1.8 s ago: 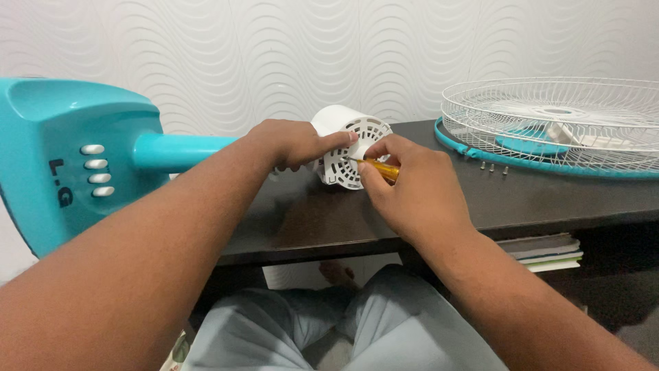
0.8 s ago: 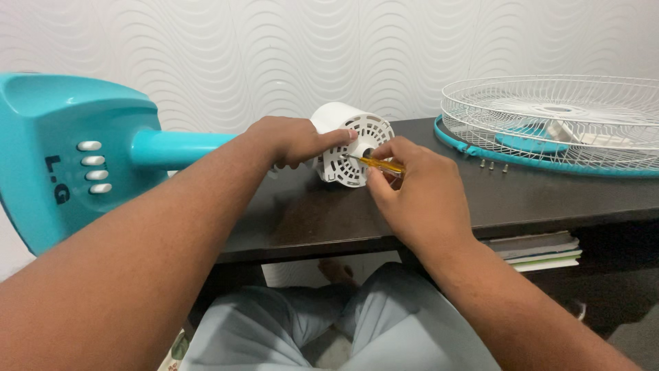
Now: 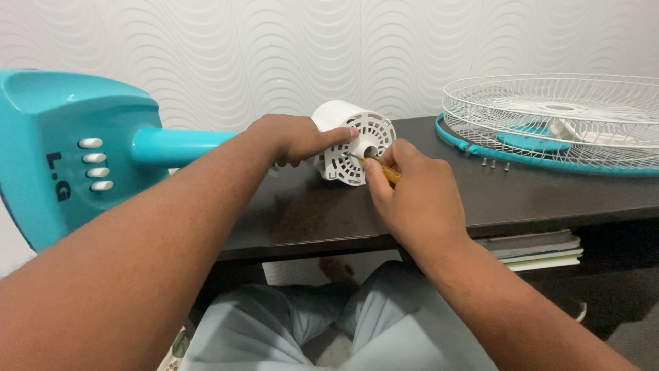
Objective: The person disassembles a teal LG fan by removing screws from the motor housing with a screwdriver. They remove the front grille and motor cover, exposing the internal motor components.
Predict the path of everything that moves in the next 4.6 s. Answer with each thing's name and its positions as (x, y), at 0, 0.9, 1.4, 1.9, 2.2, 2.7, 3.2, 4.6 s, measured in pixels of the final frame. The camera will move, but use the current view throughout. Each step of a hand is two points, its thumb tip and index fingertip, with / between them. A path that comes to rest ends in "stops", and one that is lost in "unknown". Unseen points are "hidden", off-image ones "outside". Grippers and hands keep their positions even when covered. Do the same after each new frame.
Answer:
yellow-handled screwdriver: (384, 170) (377, 165) (376, 163) (376, 161) (382, 163) (378, 165) (350, 199) (360, 199)
right hand: (366, 161)/(385, 168) (362, 163)/(370, 152) (364, 165)/(373, 156) (368, 164)/(365, 151) (362, 159)/(376, 149) (365, 167)/(364, 156) (358, 208)/(358, 193) (347, 163)/(355, 155)

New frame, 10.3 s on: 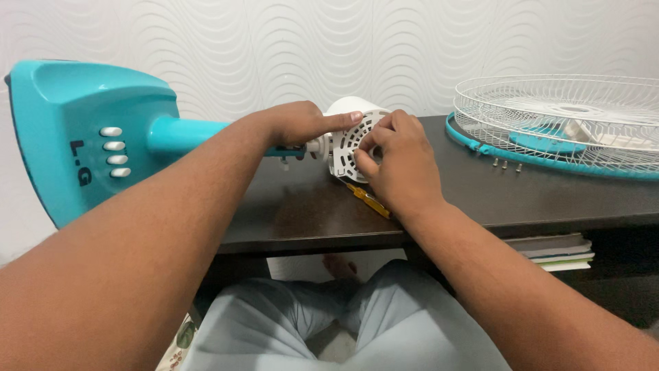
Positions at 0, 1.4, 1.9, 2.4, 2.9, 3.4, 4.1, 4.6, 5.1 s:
small metal screw: hidden hidden (402, 142) (474, 160) (533, 175) (537, 181) hidden hidden (534, 172)
right hand: (359, 153)/(366, 152) (365, 148)/(363, 134) (409, 146)/(404, 144) (471, 180)/(475, 175) (540, 184)/(541, 177) (549, 189)/(558, 176) (516, 193)/(537, 181) (505, 191)/(527, 174) (476, 210)/(507, 197)

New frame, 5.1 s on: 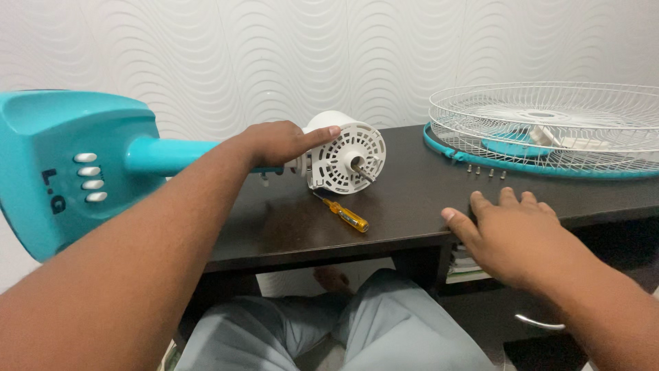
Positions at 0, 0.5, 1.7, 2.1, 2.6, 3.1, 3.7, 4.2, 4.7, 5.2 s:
teal LG fan body with white motor housing: (165, 158) (164, 158) (165, 154) (164, 153) (159, 160) (170, 159) (166, 128) (170, 146) (155, 153) (159, 154)
yellow-handled screwdriver: (343, 212) (343, 212) (401, 170) hidden hidden hidden hidden hidden (414, 186) (414, 186)
left hand: (336, 135)/(305, 161) (337, 135)/(305, 162) (327, 116)/(307, 158) (327, 121)/(307, 159) (295, 125)/(279, 143) (256, 146)/(255, 153) (260, 121)/(264, 127) (249, 128)/(256, 140) (232, 136)/(239, 146) (235, 139)/(244, 151)
right hand: (452, 215)/(480, 201) (341, 225)/(371, 237) (407, 144)/(410, 138) (347, 180)/(349, 115) (343, 173)/(349, 112) (341, 177)/(361, 121) (346, 143)/(377, 119) (322, 158)/(362, 123) (339, 158)/(345, 139) (323, 166)/(343, 149)

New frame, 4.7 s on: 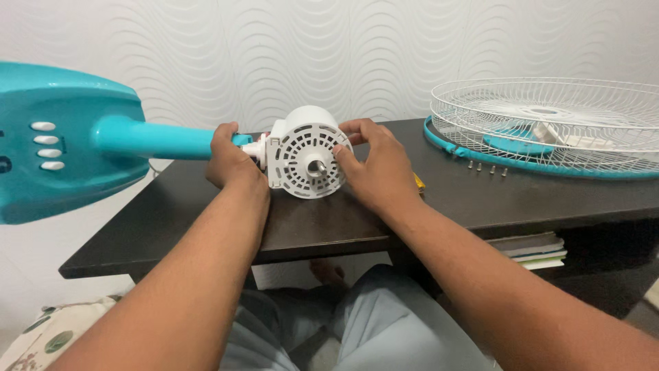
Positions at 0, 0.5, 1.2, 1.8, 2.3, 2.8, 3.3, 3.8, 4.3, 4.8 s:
teal LG fan body with white motor housing: (149, 140) (154, 142) (161, 138) (159, 141) (165, 138) (171, 135) (172, 135) (176, 135) (164, 138) (161, 138)
yellow-handled screwdriver: (417, 180) (417, 180) (417, 180) (404, 176) (395, 172) (392, 146) (383, 138) (363, 132) (346, 142) (350, 149)
left hand: (229, 124)/(237, 135) (232, 127)/(242, 141) (236, 126)/(244, 138) (235, 127)/(242, 140) (235, 128)/(244, 136) (234, 128)/(252, 136) stops
right hand: (339, 150)/(346, 131) (322, 157)/(344, 141) (327, 159)/(345, 143) (355, 143)/(361, 138) (402, 175)/(406, 176) (379, 145)/(391, 156) (377, 137)/(390, 149) (360, 124)/(380, 135) (357, 141)/(371, 153) (350, 158)/(361, 167)

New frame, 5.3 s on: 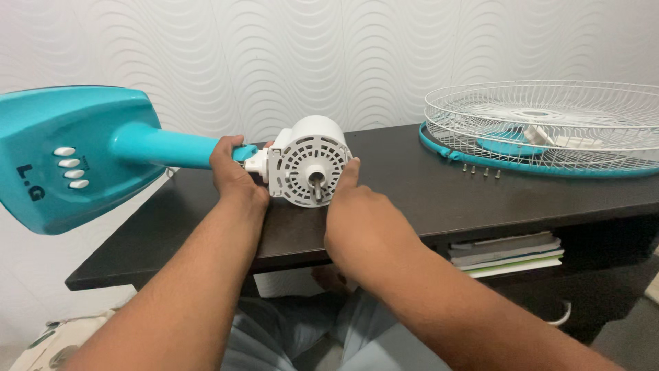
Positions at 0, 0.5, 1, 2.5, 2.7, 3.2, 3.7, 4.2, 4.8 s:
teal LG fan body with white motor housing: (159, 146) (159, 149) (158, 150) (171, 138) (171, 116) (168, 103) (181, 115) (158, 130) (160, 140)
yellow-handled screwdriver: (349, 162) (354, 168) (361, 146) (369, 151) (378, 139) (381, 130) (356, 142) (364, 161) (362, 177)
left hand: (239, 139)/(242, 149) (237, 139)/(244, 149) (236, 138)/(242, 150) (252, 129)/(253, 135) (253, 136)/(262, 123) (237, 128)/(270, 118) (251, 116)/(291, 116) (256, 111)/(272, 113) (251, 111)/(267, 117)
right hand: (348, 224)/(365, 164) (353, 191)/(362, 170) (330, 173)/(352, 155) (353, 145)/(364, 173) (368, 139)/(361, 165) (375, 130)/(353, 154) (347, 134)/(323, 167) (372, 157)/(359, 165) (369, 181)/(363, 187)

